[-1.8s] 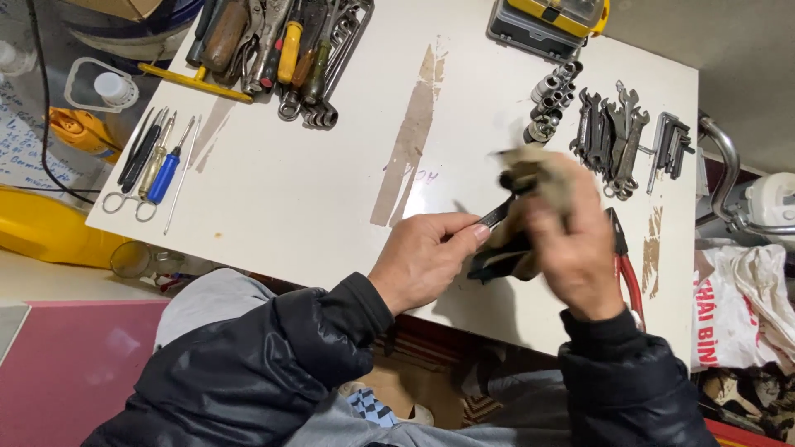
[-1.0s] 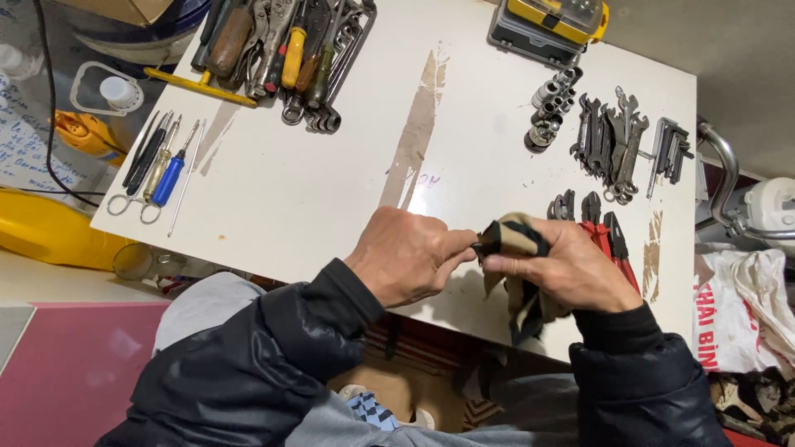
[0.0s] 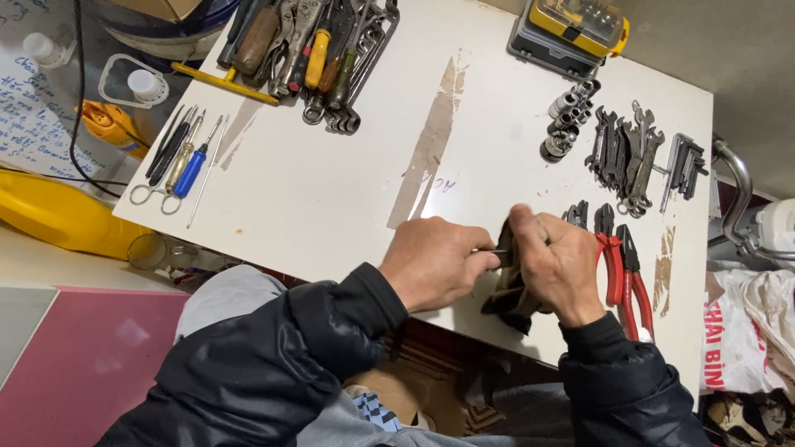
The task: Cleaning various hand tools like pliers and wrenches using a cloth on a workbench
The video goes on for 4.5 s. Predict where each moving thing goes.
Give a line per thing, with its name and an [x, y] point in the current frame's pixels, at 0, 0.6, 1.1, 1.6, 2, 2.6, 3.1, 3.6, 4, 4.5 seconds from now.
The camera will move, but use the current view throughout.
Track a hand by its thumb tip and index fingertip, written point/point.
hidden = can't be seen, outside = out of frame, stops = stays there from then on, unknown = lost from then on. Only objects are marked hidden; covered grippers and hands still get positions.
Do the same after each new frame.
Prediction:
metal ring wrench: [489, 252] [480, 206] [482, 203] [482, 232] [497, 234] [492, 212] [507, 236] [518, 239] [504, 223] [481, 252]
tan and black cloth: [512, 273] [520, 245] [505, 238] [525, 234] [534, 235] [563, 215] [544, 228] [553, 230] [564, 216] [528, 221]
left hand: [492, 255]/[488, 253] [471, 217]/[475, 220] [471, 210]/[475, 210] [483, 234]/[484, 235] [484, 236]/[490, 238] [488, 232]/[487, 216] [507, 248]/[503, 238] [511, 247]/[513, 245] [499, 219]/[511, 236] [477, 183]/[513, 234]
right hand: [519, 211]/[533, 264] [535, 202]/[541, 189] [517, 244]/[514, 228] [512, 230]/[526, 195] [534, 199]/[547, 187] [615, 174]/[605, 157] [565, 179]/[561, 180] [593, 181]/[579, 173] [590, 193]/[618, 163] [524, 204]/[533, 192]

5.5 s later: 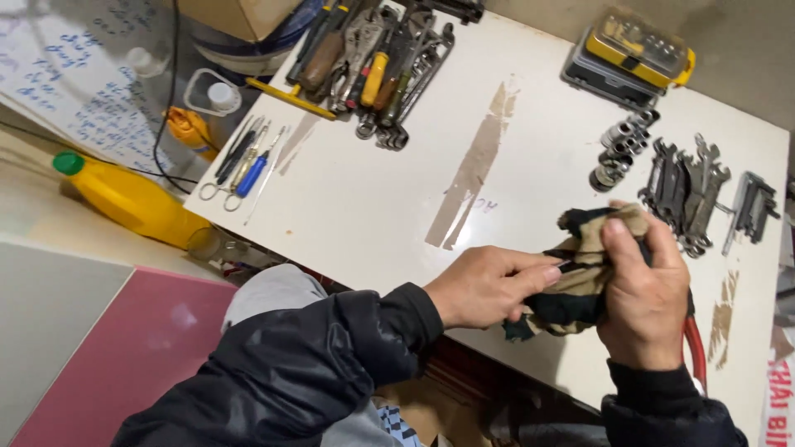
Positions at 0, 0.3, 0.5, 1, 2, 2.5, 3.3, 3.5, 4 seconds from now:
metal ring wrench: [559, 266] [474, 200] [358, 148] [350, 142] [444, 98] [438, 85] [441, 84] [451, 83] [458, 99]
tan and black cloth: [581, 271] [604, 284] [605, 304] [605, 306] [556, 263] [535, 265] [511, 284] [511, 287] [508, 294]
left hand: [554, 272]/[563, 269] [472, 203]/[464, 222] [363, 160]/[365, 170] [352, 150]/[346, 164] [431, 118]/[429, 103] [419, 105]/[419, 111] [421, 102]/[415, 99] [422, 107]/[423, 110] [485, 203]/[469, 208]
right hand: [614, 224]/[613, 203] [653, 231]/[662, 227] [638, 257]/[653, 251] [620, 271]/[646, 250] [550, 278]/[560, 234] [531, 291]/[540, 235] [526, 320]/[497, 276] [524, 325]/[498, 278] [520, 326]/[498, 285]

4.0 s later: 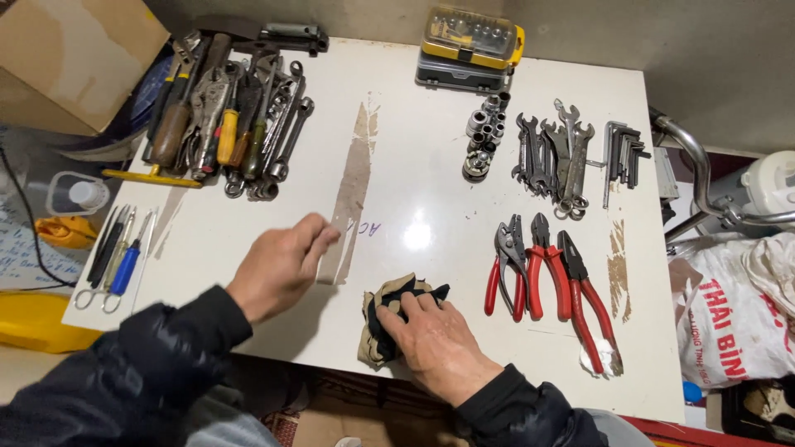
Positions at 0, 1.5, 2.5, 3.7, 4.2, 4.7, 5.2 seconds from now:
tan and black cloth: [395, 315] [413, 307] [413, 311] [436, 325] stops
left hand: [333, 239]/[324, 248] [273, 270]/[270, 281] [292, 282]/[293, 284] unknown
right hand: [416, 343]/[383, 309] [430, 312]/[429, 273] [431, 330]/[420, 282] [611, 238]/[604, 229] [627, 246]/[623, 236] [617, 257]/[614, 247] [605, 261]/[600, 262]

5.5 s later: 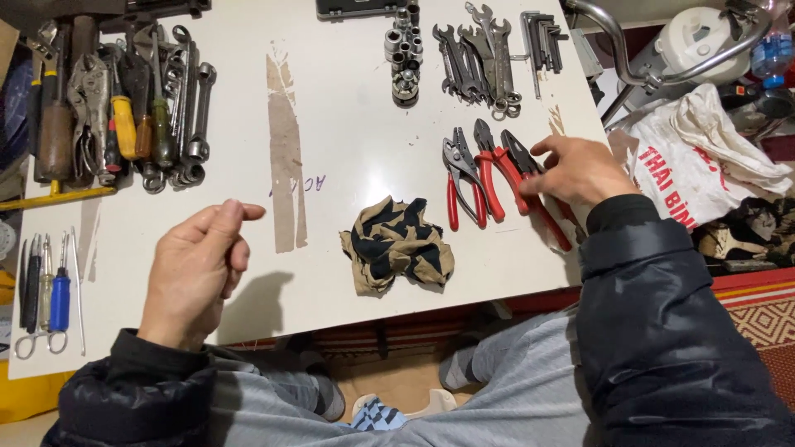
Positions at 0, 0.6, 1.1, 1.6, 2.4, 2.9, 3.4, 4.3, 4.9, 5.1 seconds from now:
tan and black cloth: [396, 245] [396, 245] [396, 245] [396, 245] [396, 245] [396, 245] [396, 245] [396, 245] [390, 198] [333, 208]
large pliers with worn red handles: [532, 176] [533, 178] [538, 176] [521, 124] [512, 109] [593, 93] [444, 156] [309, 218] [322, 231] [342, 244]
crumpled white tissue: [559, 236] [559, 236] [559, 236] [536, 201] [467, 195] hidden hidden [483, 246] stops
left hand: [232, 205]/[259, 213] [281, 229]/[295, 232] [285, 232]/[300, 237] [314, 245]/[328, 246] [471, 198]/[471, 204] [505, 243]/[499, 231] [395, 194]/[402, 193] [309, 220]/[321, 223] [325, 265]/[330, 240] [340, 262]/[343, 246]
right hand: [515, 195]/[533, 159] [532, 224]/[540, 154] [531, 209]/[543, 178] [519, 147]/[512, 134] [506, 127]/[514, 99] [587, 103]/[590, 90] [431, 186]/[439, 151] [353, 259]/[353, 210] [396, 190]/[393, 141] [344, 202]/[334, 157]

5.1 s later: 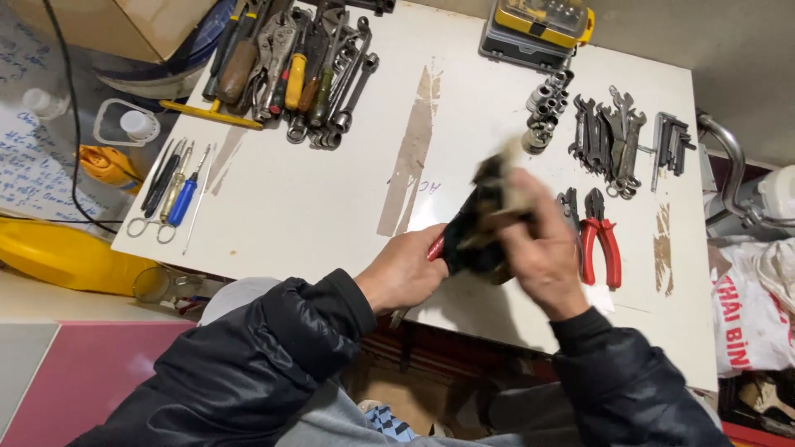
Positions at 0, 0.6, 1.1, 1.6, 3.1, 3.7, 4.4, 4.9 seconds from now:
tan and black cloth: [488, 214] [481, 211] [508, 212] [473, 230] [483, 216] [486, 213] [490, 212] [495, 237]
large pliers with worn red handles: [437, 248] [451, 250] [451, 239] [445, 254] [455, 251] [453, 249] [459, 244] [460, 260]
left hand: [443, 263]/[444, 250] [453, 262]/[451, 266] [450, 258]/[451, 224] [449, 268]/[452, 256] [449, 269]/[453, 229] [459, 270]/[464, 255] [468, 267]/[473, 266] [462, 276]/[471, 268]
right hand: [490, 213]/[500, 172] [473, 216]/[476, 201] [506, 197]/[519, 178] [461, 222]/[469, 208] [481, 205]/[486, 197] [481, 212]/[482, 204] [488, 198]/[493, 197] [487, 215]/[492, 211]

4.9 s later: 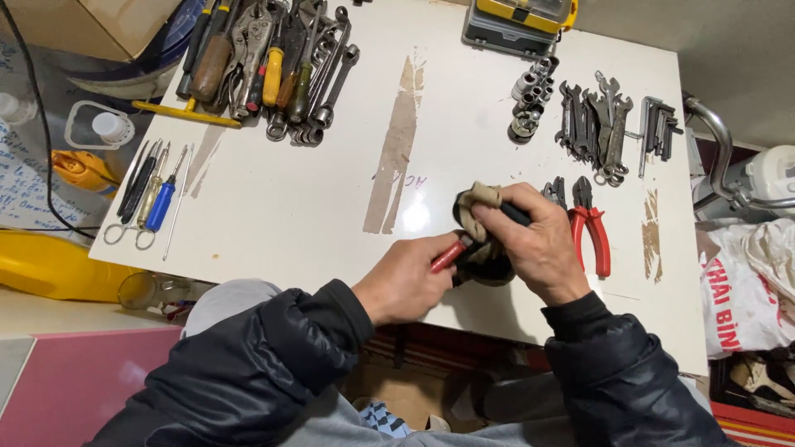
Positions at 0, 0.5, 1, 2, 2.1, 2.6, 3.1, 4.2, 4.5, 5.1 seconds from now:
tan and black cloth: [482, 230] [483, 228] [477, 238] [480, 216] [499, 211] [472, 212] [483, 210] [493, 211] stops
large pliers with worn red handles: [448, 255] [442, 248] [450, 257] [451, 251] [456, 252] [447, 235] [450, 235] [456, 239] [458, 248] [459, 246]
left hand: [450, 271]/[459, 263] [449, 273]/[454, 269] [444, 273]/[445, 276] [472, 254]/[474, 251] [471, 260]/[475, 257] [467, 241]/[474, 230] [462, 251]/[470, 238] [458, 260]/[470, 240] [458, 271]/[471, 232] [457, 272]/[468, 236]
right hand: [474, 207]/[479, 203] [483, 221]/[477, 213] [467, 217]/[467, 208] [476, 213]/[477, 193] [483, 195]/[489, 182] [467, 220]/[475, 206] [478, 212]/[477, 208] [489, 205]/[484, 197] [488, 199]/[485, 195] [490, 198]/[489, 197]

